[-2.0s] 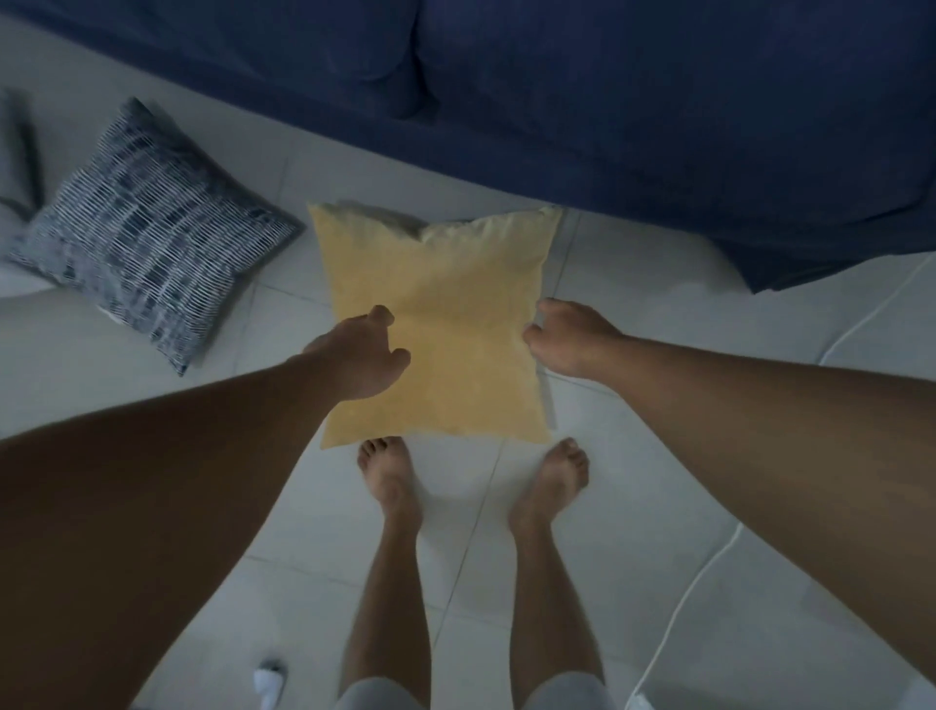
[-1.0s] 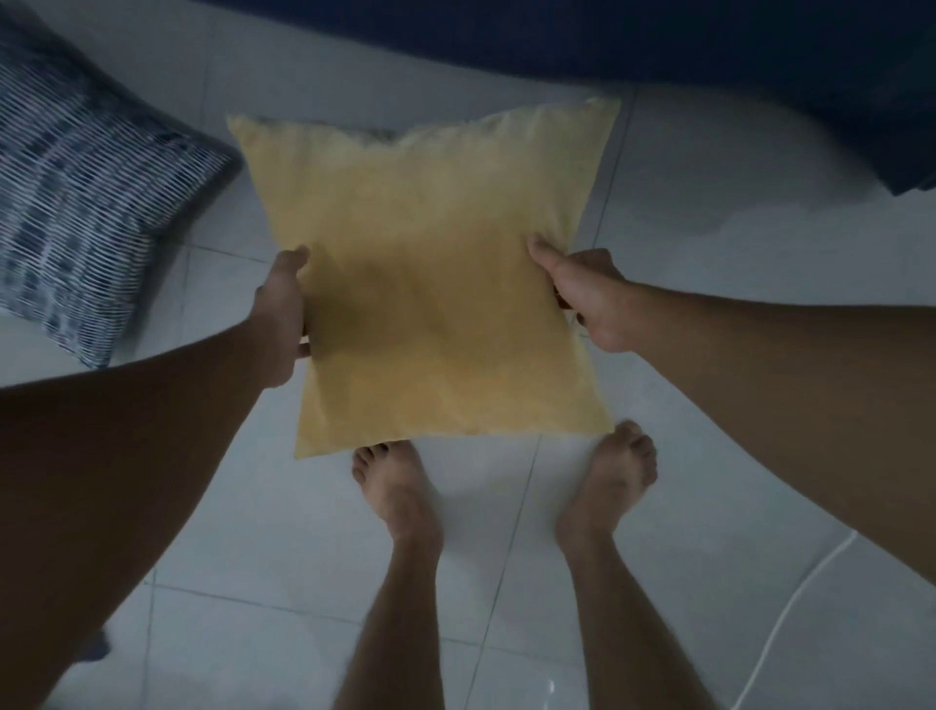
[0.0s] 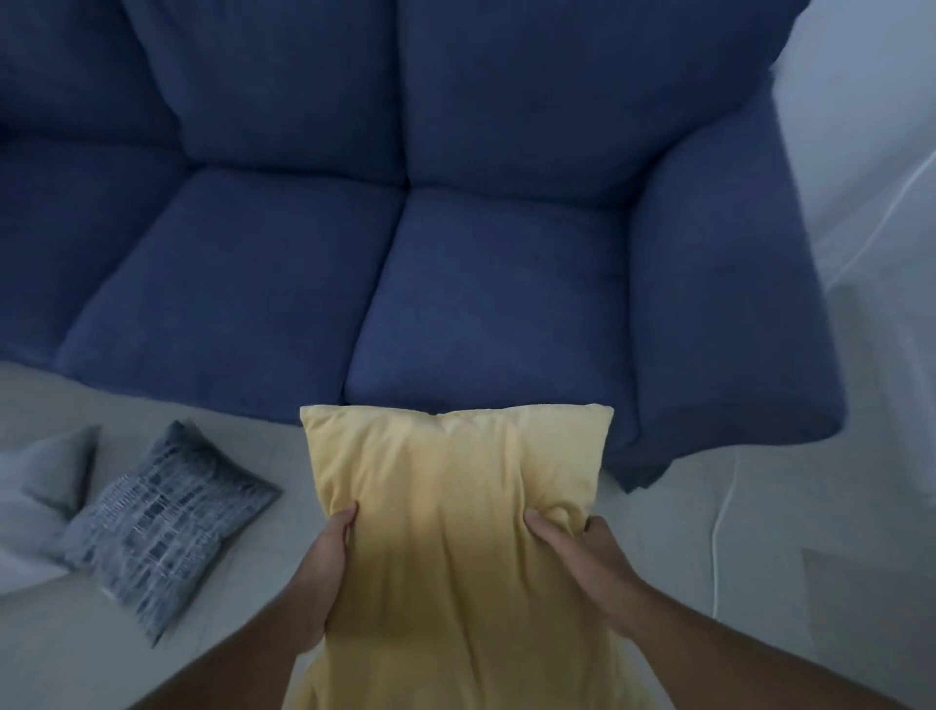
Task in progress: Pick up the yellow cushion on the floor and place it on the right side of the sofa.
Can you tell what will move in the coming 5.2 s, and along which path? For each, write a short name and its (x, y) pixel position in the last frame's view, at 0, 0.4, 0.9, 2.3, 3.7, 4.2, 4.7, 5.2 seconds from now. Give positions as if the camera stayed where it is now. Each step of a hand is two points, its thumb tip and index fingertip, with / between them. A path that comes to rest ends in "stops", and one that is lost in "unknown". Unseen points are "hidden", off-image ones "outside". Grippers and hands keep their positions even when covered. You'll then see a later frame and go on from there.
yellow cushion: (461, 571) (510, 418) (543, 190) (541, 159) (534, 187) (528, 186) stops
left hand: (349, 496)/(343, 528) (376, 321)/(372, 367) outside/(352, 75) outside/(436, 35) outside outside outside (551, 51)/(542, 11)
right hand: (523, 508)/(562, 515) (629, 337)/(661, 316) outside (686, 5)/(687, 22) (670, 31)/(710, 47) (671, 14)/(711, 14) (623, 16)/outside (588, 41)/(593, 16)

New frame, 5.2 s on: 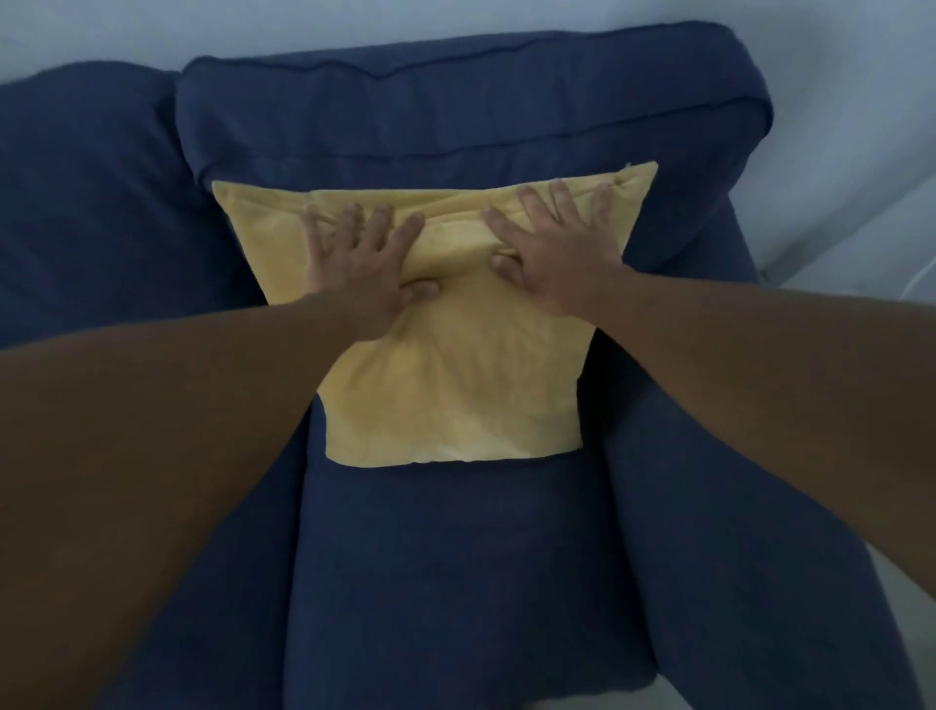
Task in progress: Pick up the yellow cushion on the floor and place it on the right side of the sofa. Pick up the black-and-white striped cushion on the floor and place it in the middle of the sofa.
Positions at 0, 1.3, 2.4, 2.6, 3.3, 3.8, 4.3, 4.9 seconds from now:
left hand: (442, 277)/(416, 208) (293, 498)/(273, 435) outside outside outside outside outside outside
right hand: (490, 252)/(490, 201) (398, 423)/(411, 390) outside outside outside outside outside outside

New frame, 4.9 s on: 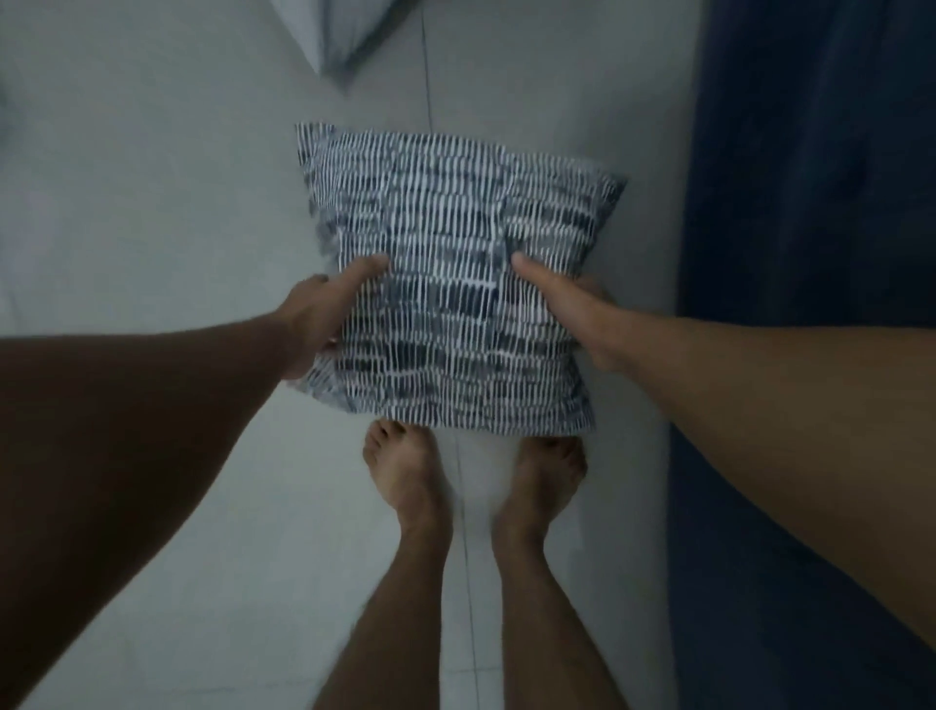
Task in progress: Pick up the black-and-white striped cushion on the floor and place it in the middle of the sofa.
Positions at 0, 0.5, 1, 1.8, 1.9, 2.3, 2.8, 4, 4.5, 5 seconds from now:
black-and-white striped cushion: (450, 281) (445, 260) hidden hidden hidden hidden hidden hidden hidden hidden
left hand: (388, 249)/(365, 290) (235, 119)/(270, 255) unknown
right hand: (502, 240)/(540, 263) (562, 24)/(604, 90) unknown

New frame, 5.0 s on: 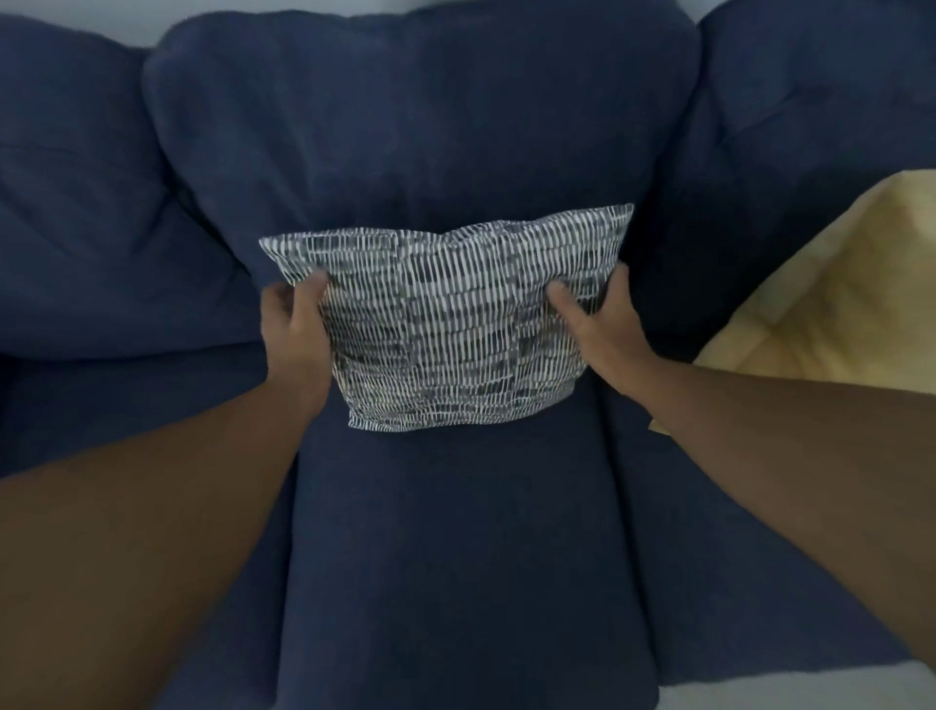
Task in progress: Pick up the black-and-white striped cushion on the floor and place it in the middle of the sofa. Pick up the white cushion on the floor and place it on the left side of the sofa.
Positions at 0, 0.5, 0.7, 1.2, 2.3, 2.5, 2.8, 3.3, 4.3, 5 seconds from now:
left hand: (318, 272)/(316, 280) (318, 246)/(282, 239) (357, 262)/(272, 222) (444, 301)/(437, 230) (412, 460)/(409, 400) (400, 488)/(386, 443) (381, 535)/(363, 496) (356, 656)/(333, 613) outside outside
right hand: (549, 285)/(584, 254) (551, 284)/(591, 256) (562, 279)/(626, 220) (501, 312)/(494, 243) (533, 417)/(556, 390) (506, 449)/(537, 415) (530, 504)/(559, 472) (364, 579)/(382, 529) outside outside

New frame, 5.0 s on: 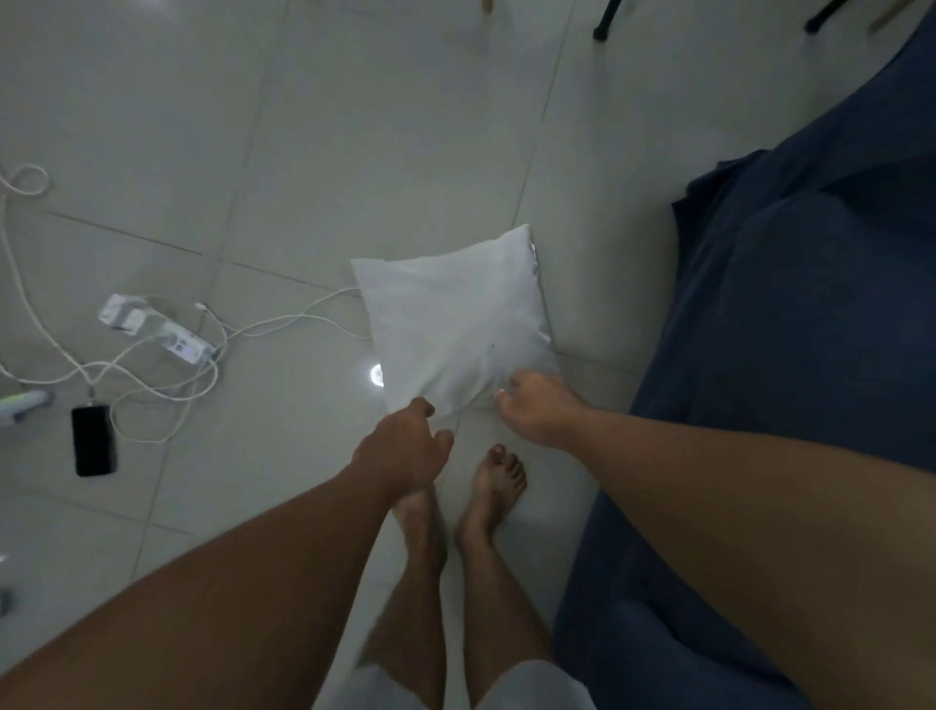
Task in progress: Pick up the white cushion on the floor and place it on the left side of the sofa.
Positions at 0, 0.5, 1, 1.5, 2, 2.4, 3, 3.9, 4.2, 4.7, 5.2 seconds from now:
white cushion: (456, 325) (456, 325) (457, 330) (462, 381) (475, 321) (570, 236) hidden hidden hidden outside outside
left hand: (447, 429)/(425, 410) (431, 382)/(415, 375) (415, 316)/(389, 339) (398, 337)/(378, 376) (376, 277)/(360, 296) (411, 70)/(388, 114) unknown
right hand: (501, 393)/(513, 399) (510, 326)/(522, 322) (514, 301)/(556, 308) (523, 335)/(539, 357) (588, 238)/(602, 269) (905, 56)/(859, 144) unknown

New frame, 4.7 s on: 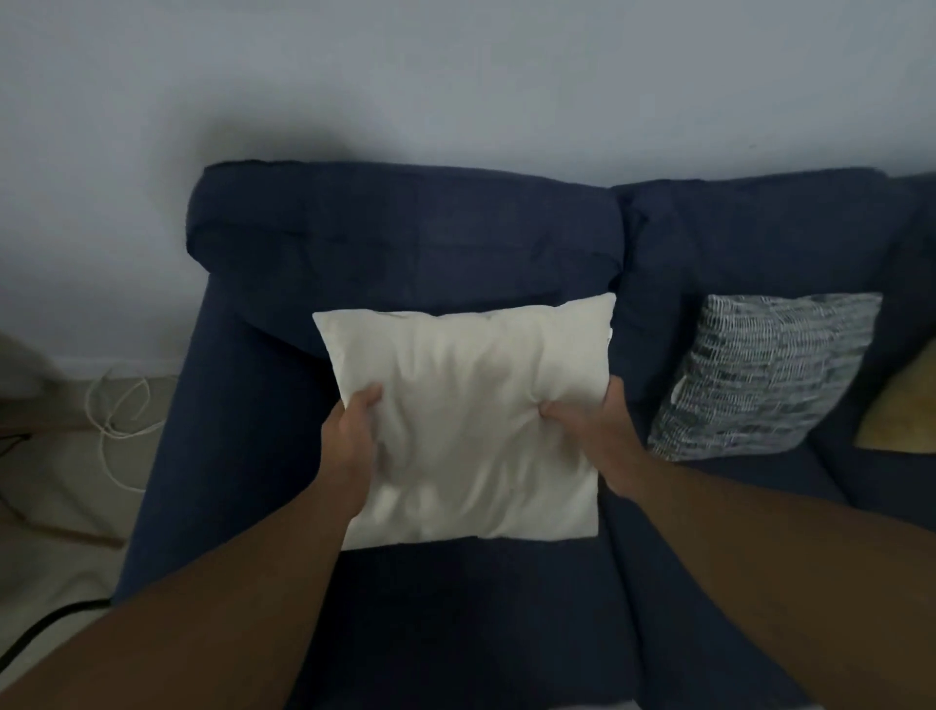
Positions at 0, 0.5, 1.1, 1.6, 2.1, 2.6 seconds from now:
white cushion: (471, 425) (473, 367) stops
left hand: (378, 384)/(383, 388) (402, 341)/(398, 340) (403, 326)/(383, 326) (371, 308)/(375, 315) (392, 295)/(358, 277) (378, 346)/(362, 315)
right hand: (541, 405)/(582, 378) (532, 369)/(573, 336) (557, 333)/(557, 328) (566, 318)/(566, 321) (550, 305)/(583, 278) (547, 344)/(555, 307)

